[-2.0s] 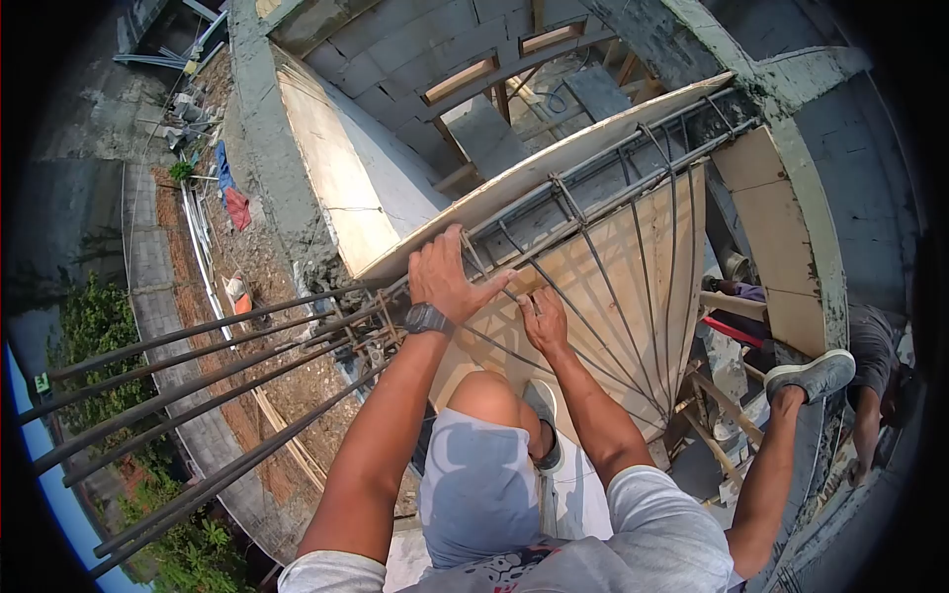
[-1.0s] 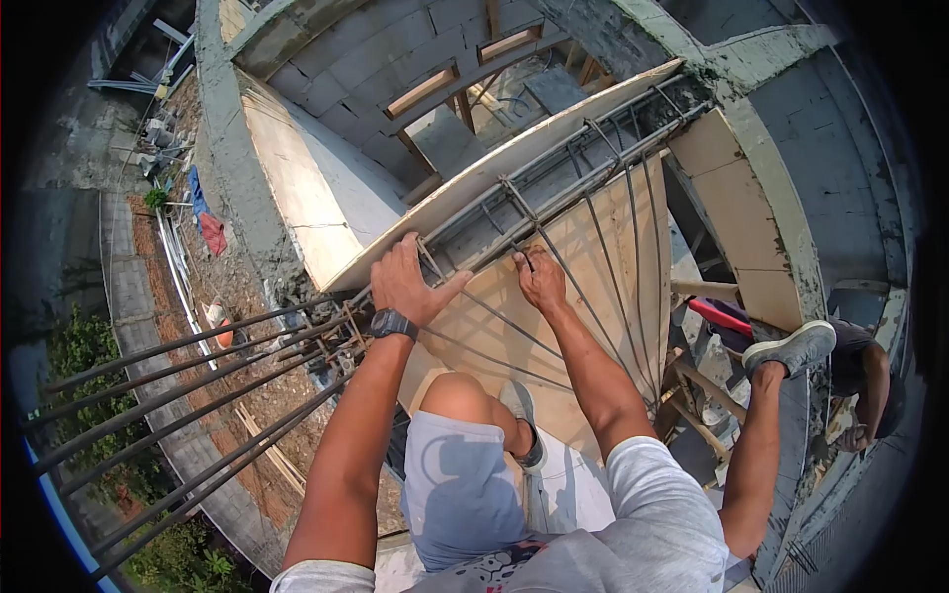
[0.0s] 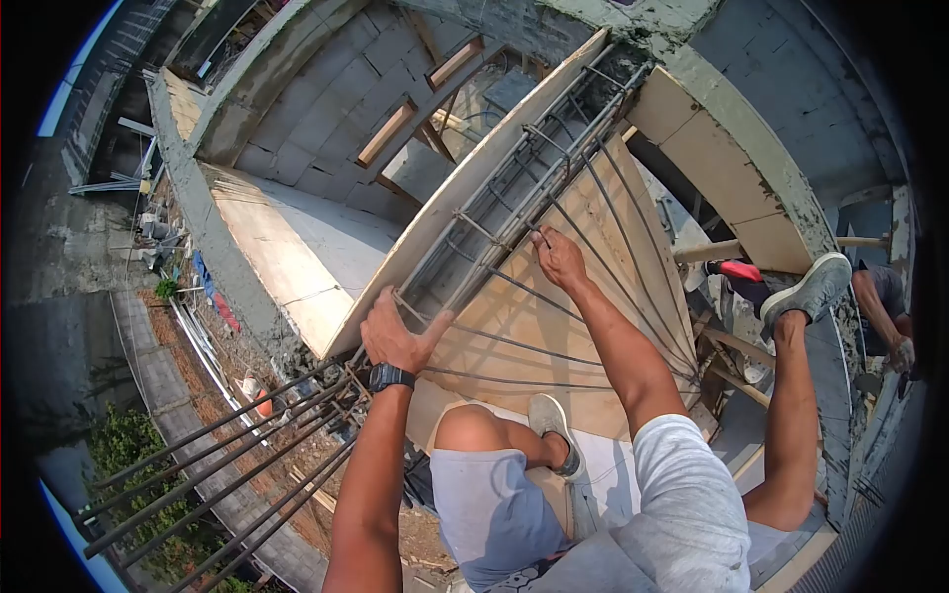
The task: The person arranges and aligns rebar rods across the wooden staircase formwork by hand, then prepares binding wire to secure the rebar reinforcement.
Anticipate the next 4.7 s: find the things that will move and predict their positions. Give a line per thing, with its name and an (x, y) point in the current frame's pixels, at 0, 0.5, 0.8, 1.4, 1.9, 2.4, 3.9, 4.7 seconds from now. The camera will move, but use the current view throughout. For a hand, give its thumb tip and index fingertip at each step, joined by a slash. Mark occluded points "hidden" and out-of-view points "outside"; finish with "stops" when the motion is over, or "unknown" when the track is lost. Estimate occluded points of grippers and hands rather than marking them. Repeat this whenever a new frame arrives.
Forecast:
thin steel rebar rod: (615, 276) (615, 276) (615, 276) (615, 276) (639, 253) (629, 250) (590, 277) (590, 277)
right hand: (534, 232)/(541, 236) (533, 242)/(538, 246) (533, 239)/(540, 247) (533, 240)/(540, 241) (598, 179)/(602, 170) (581, 182)/(579, 176) (493, 277)/(496, 273) (492, 280)/(496, 283)

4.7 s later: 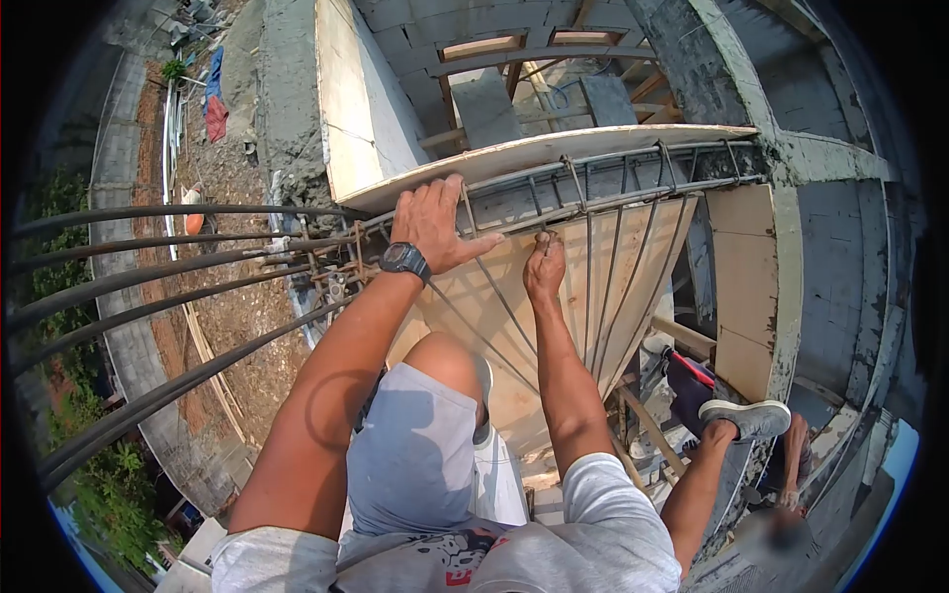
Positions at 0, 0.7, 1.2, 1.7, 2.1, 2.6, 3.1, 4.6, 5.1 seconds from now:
right hand: (537, 236)/(535, 240) (532, 229)/(534, 235) (526, 234)/(524, 234) (591, 217)/(585, 217) (579, 222)/(572, 225) (578, 224)/(575, 220) (635, 226)/(634, 226) (699, 197)/(699, 202) (691, 213)/(692, 209)

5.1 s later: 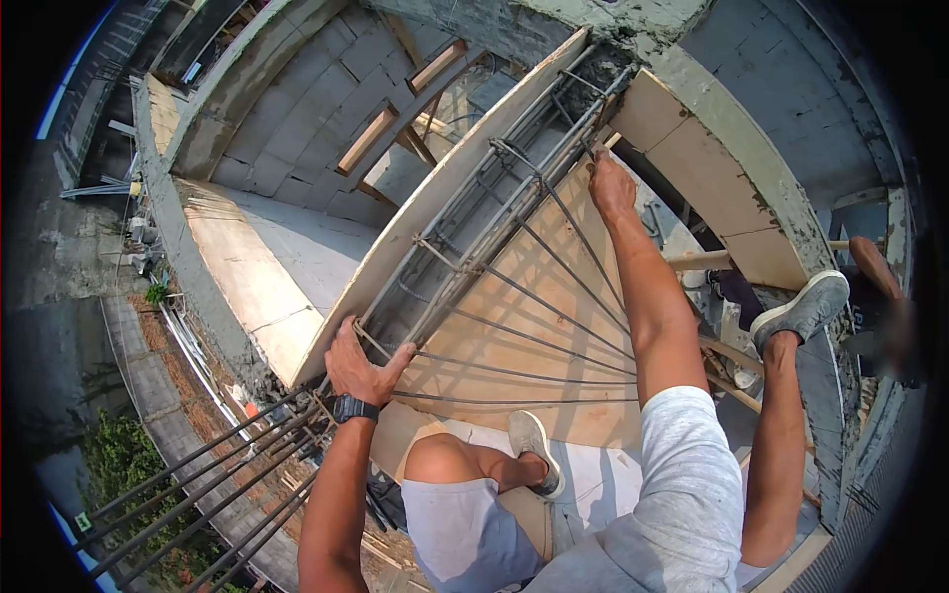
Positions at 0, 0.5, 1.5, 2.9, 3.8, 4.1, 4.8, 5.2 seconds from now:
thin steel rebar rod: (574, 277) (574, 277) (574, 277) (584, 292) (592, 297) stops
thin steel rebar rod: (589, 249) (589, 249) (602, 250) (611, 274) stops
thin steel rebar rod: (626, 225) (623, 230) (636, 245) stops
left hand: (408, 349)/(349, 317) (406, 348)/(352, 315) (408, 348)/(350, 317) (405, 350)/(344, 328) (404, 377)/(340, 358) (395, 469)/(382, 458) (392, 446)/(394, 436) (396, 446)/(396, 438)
right hand: (597, 163)/(597, 158) (600, 166)/(599, 166) (563, 180)/(564, 179) (594, 335)/(598, 331) (555, 406)/(573, 387) (536, 418)/(547, 403) (442, 406)/(447, 389) (557, 431)/(562, 425)

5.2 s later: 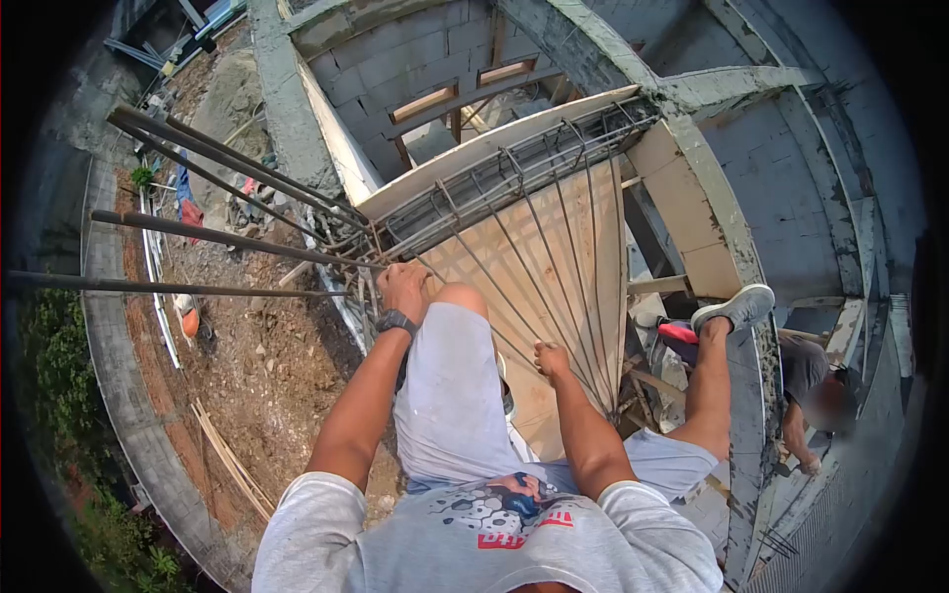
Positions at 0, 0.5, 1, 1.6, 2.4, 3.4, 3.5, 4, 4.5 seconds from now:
left hand: (425, 281)/(428, 275) (478, 293)/(470, 278) (565, 334)/(553, 310) (468, 247)/(426, 244) (428, 230)/(382, 235) (429, 231)/(381, 236) (427, 231)/(380, 235) (425, 231)/(381, 235) (434, 228)/(381, 236)
right hand: (532, 343)/(535, 344) (624, 375)/(623, 355) (583, 364)/(593, 338) (577, 364)/(586, 341) (571, 363)/(581, 342) (567, 360)/(575, 339) (562, 359)/(572, 338) (558, 356)/(568, 333) (607, 216)/(607, 220)

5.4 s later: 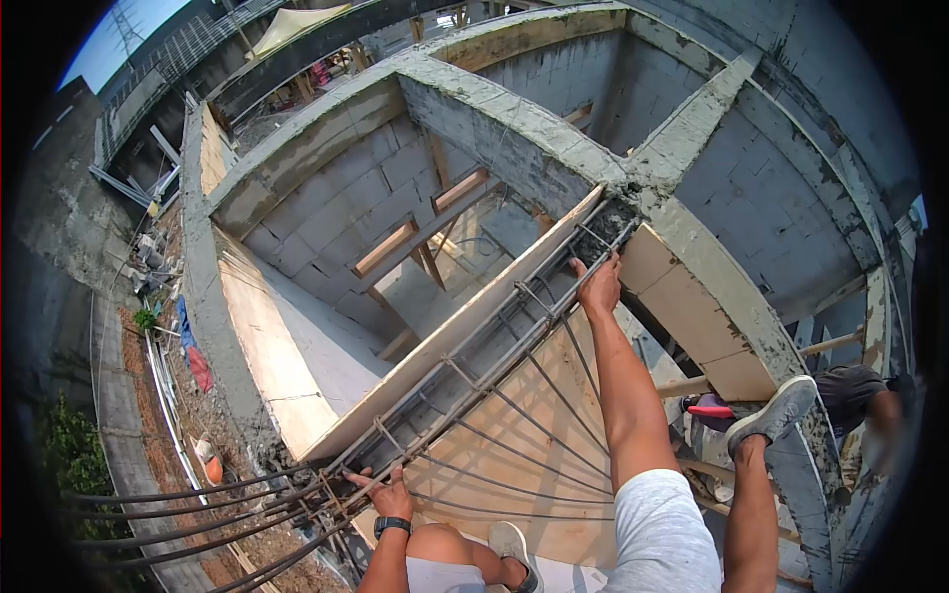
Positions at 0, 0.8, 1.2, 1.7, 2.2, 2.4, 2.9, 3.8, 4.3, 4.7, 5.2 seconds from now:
thin steel rebar rod: (566, 405) (575, 413) (578, 426) stops
left hand: (397, 464)/(346, 472) (398, 461)/(344, 470) (442, 476)/(394, 461) (499, 589)/(481, 564) outside outside (374, 585)/(335, 573) outside outside unknown
right hand: (574, 261)/(617, 249) (561, 428)/(584, 424) (549, 543)/(549, 543) outside/(590, 591) outside outside outside outside outside outside outside

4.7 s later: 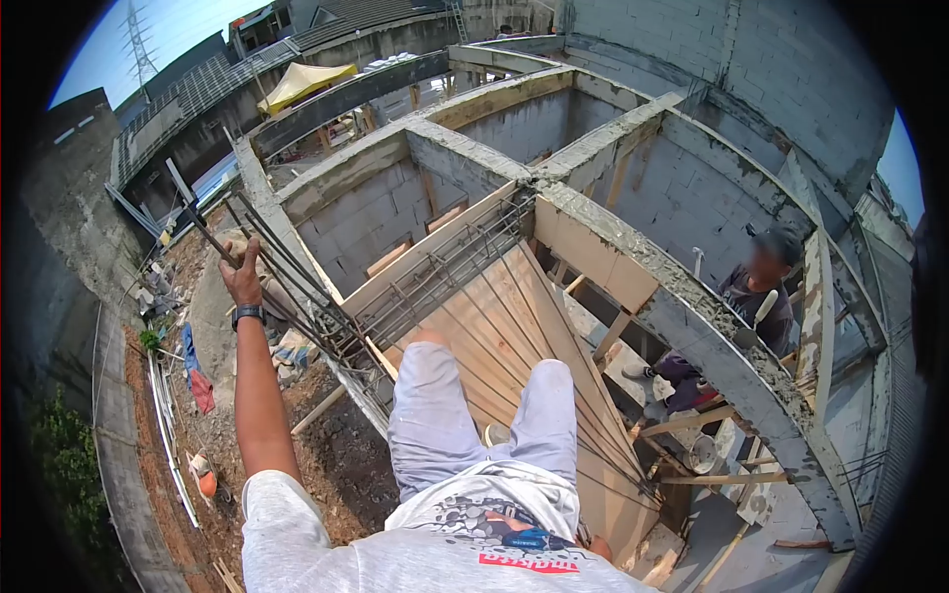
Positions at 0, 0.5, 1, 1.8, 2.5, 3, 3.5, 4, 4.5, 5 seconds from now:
metal wire-tying pincers: (584, 537) (588, 538) (586, 538) (586, 534) hidden hidden (574, 340) (467, 244) (418, 194) (396, 165)
left hand: (254, 241)/(234, 241) (230, 237)/(232, 246) (229, 244)/(222, 256) (228, 255)/(221, 257) (242, 261)/(238, 255) (253, 271)/(244, 261) (255, 263)/(245, 255) (212, 270)/(240, 260) (206, 251)/(234, 257) (254, 172)/(268, 197)
right hand: (572, 540)/(588, 547) (578, 539)/(585, 551) (574, 544)/(584, 551) (586, 529)/(596, 535) (601, 507)/(610, 512) (593, 492)/(601, 499) (562, 345)/(567, 357) (460, 247)/(472, 256) (421, 196)/(427, 196) (395, 167)/(405, 169)

